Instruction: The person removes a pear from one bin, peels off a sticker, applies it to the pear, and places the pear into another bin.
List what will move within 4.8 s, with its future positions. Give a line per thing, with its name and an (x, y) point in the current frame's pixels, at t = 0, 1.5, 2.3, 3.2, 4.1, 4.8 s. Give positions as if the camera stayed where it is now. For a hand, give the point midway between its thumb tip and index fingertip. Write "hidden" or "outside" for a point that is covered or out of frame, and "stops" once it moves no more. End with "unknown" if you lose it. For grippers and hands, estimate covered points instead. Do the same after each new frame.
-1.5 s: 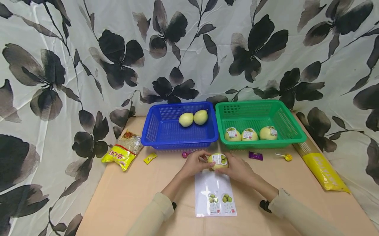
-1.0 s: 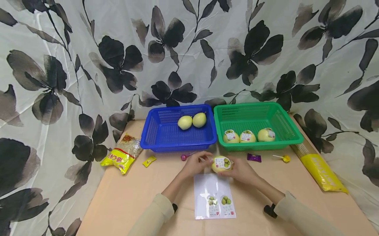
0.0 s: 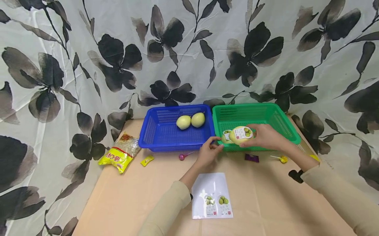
pale yellow pear: (241, 136) (223, 125) (225, 126) stops
left hand: (222, 143) (221, 144) (221, 143) (186, 144) (161, 146) (160, 146)
right hand: (243, 136) (227, 125) (229, 126) (223, 116) (193, 119) (195, 125)

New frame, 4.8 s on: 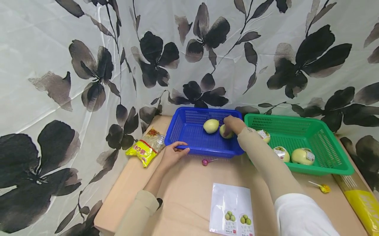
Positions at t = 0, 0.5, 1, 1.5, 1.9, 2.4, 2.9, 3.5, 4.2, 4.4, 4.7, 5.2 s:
pale yellow pear: (227, 131) (222, 135) (221, 135) (233, 155) (241, 173) (241, 179) (241, 180) (240, 180) (236, 177) (237, 176) stops
left hand: (187, 148) (187, 149) (187, 149) (188, 149) (188, 148) (188, 149) (187, 148) (191, 152) (218, 189) (217, 189) stops
right hand: (224, 131) (222, 135) (222, 136) (235, 156) (243, 174) (242, 180) (243, 181) (241, 180) (241, 178) (241, 177) (244, 177) (236, 205)

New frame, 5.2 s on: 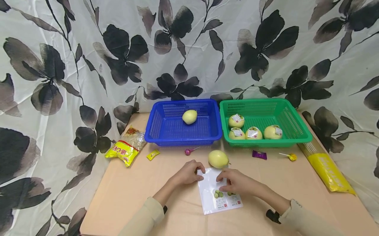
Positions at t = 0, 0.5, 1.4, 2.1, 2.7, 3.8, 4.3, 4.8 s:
white sticker with pear picture: (220, 199) (218, 200) (217, 201) (221, 210) (220, 158) stops
left hand: (202, 177) (205, 178) (204, 177) (204, 177) (206, 162) (215, 159) stops
right hand: (218, 187) (217, 195) (218, 202) (224, 203) (228, 161) stops

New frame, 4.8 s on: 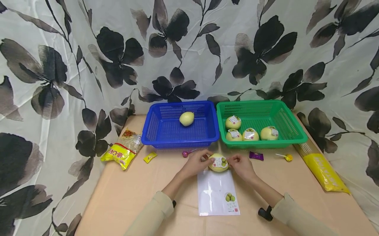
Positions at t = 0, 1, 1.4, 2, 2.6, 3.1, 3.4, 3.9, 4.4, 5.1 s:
pale yellow pear: (218, 163) (218, 163) (219, 163) (224, 163) (240, 163) (251, 132) (250, 119) (251, 118) (249, 122) (251, 126)
white sticker with pear picture: (220, 162) (220, 161) (221, 161) (227, 161) (244, 161) (255, 128) (253, 114) (252, 114) (250, 119) (254, 125)
left hand: (214, 159) (214, 161) (215, 163) (217, 151) (228, 143) stops
right hand: (229, 161) (221, 166) (219, 164) (223, 165) (242, 165) (253, 132) (252, 118) (253, 118) (252, 122) (255, 126)

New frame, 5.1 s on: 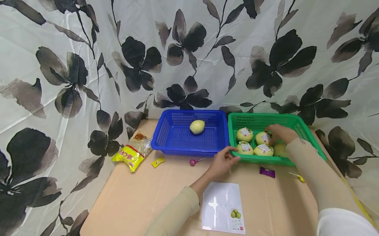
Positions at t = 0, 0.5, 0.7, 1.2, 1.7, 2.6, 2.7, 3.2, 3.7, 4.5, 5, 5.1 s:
pale yellow pear: (197, 127) (197, 127) (197, 127) (197, 127) (196, 127) (196, 130) (197, 131) (194, 134) (194, 136) (194, 131) (211, 148) (216, 156)
left hand: (239, 155) (227, 151) (205, 150) (174, 150) stops
right hand: (268, 138) (265, 134) (257, 129) (213, 122) (197, 128) (196, 131) (197, 132) (195, 135) (194, 136) (196, 134) (213, 150) (218, 157)

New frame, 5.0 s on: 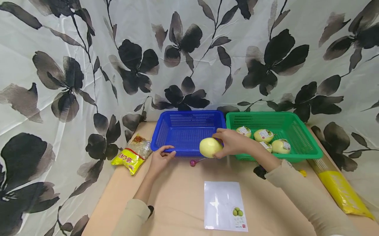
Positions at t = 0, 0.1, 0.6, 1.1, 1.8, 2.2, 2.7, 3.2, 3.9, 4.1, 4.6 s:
pale yellow pear: (210, 147) (215, 155) (226, 172) stops
white sticker with pear picture: (239, 217) (239, 217) (239, 217) (239, 217) (239, 217) (239, 217) (239, 217) (239, 217) (238, 220) (240, 223) (255, 227)
left hand: (173, 151) (173, 151) (174, 151) (173, 151) (173, 151) (173, 151) (201, 180) (206, 187) (208, 190) stops
right hand: (212, 150) (217, 156) (227, 175) (227, 175) (226, 173) (232, 172) (238, 203) (234, 211) (240, 216) (243, 221) (256, 234)

